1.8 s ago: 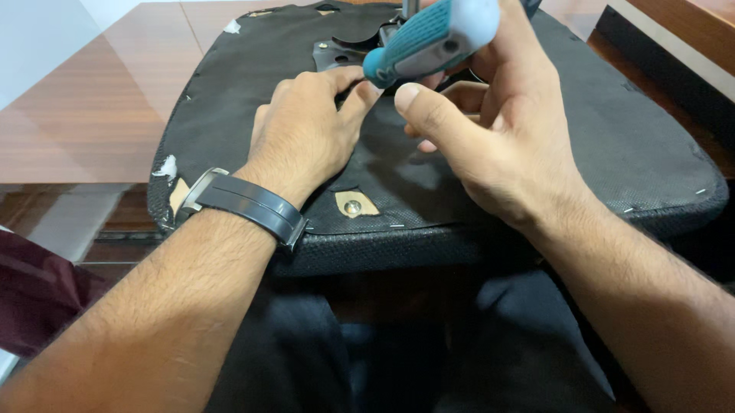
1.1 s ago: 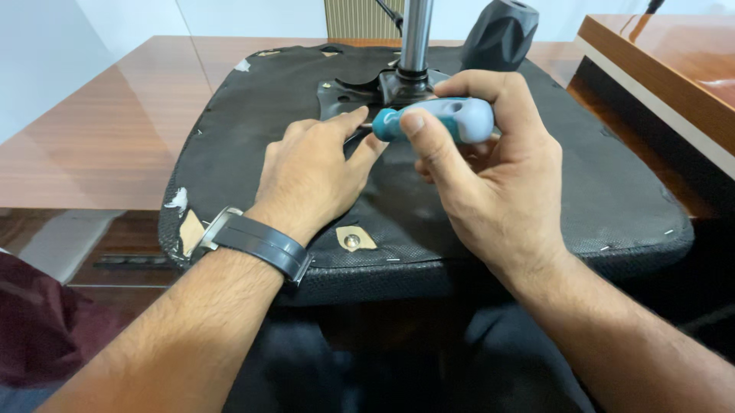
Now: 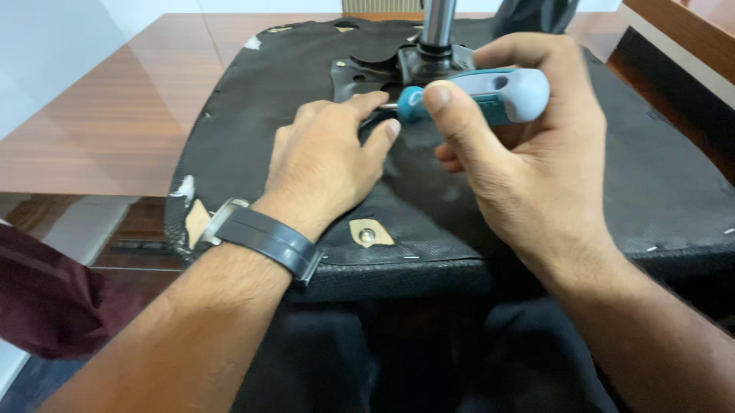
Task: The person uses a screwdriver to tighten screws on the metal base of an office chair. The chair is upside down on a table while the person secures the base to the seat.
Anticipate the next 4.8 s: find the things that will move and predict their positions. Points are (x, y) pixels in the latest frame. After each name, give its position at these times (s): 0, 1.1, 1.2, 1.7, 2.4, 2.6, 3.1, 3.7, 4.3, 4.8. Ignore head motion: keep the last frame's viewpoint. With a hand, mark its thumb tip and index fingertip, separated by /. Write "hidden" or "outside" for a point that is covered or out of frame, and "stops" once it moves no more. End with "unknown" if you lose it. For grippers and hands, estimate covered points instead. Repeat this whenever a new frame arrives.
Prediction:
teal and gray screwdriver: (464, 98) (440, 97) (448, 97) (462, 90) (467, 123) (465, 103) (479, 99) (477, 85) (480, 95) (475, 105)
left hand: (396, 126)/(385, 92) (385, 122)/(388, 103) (394, 121)/(383, 92) (399, 120)/(386, 102) (397, 129)/(387, 111) (399, 121)/(389, 104) (403, 129)/(383, 105) stops
right hand: (443, 102)/(484, 62) (491, 106)/(472, 71) (499, 91)/(488, 90) (451, 102)/(464, 57) (446, 113)/(474, 62) (455, 129)/(467, 56) (468, 98)/(504, 50) (464, 96)/(492, 48) (480, 97)/(507, 54) (474, 91)/(505, 82)

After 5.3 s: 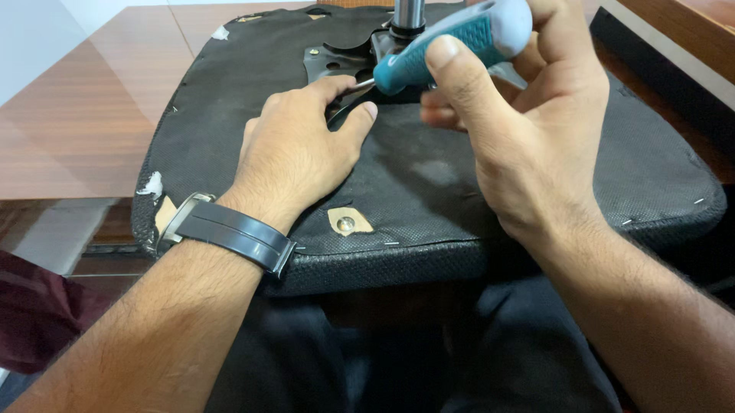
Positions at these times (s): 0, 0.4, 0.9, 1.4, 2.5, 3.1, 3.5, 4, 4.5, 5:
teal and gray screwdriver: (439, 52) (442, 57) (443, 77) (439, 75) (440, 68) (432, 101) (417, 80) (423, 70) (433, 68) (424, 70)
left hand: (366, 116)/(349, 93) (370, 111)/(354, 90) (370, 114)/(350, 91) (369, 114)/(353, 93) (364, 113)/(351, 93) (368, 116)/(357, 98) (361, 114)/(354, 96) (371, 106)/(364, 97) stops
right hand: (449, 62)/(478, 24) (453, 67)/outside (453, 61)/(501, 20) (451, 38)/(493, 28) (428, 83)/(460, 22) (428, 70)/(438, 64) (407, 97)/(422, 56) (431, 77)/(431, 38) (461, 49)/(472, 28) (418, 84)/(448, 34)

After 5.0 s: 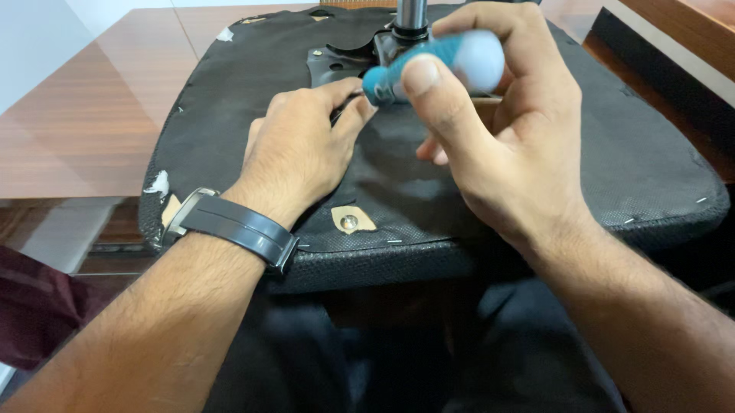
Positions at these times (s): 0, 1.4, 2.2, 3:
teal and gray screwdriver: (423, 69) (406, 86) (431, 83) (443, 72)
left hand: (368, 109)/(365, 100) (380, 108)/(369, 101) (383, 110)/(361, 97) (369, 108)/(352, 91)
right hand: (417, 82)/(446, 33) (398, 113)/(393, 50) (421, 79)/(436, 45) (473, 58)/(476, 35)

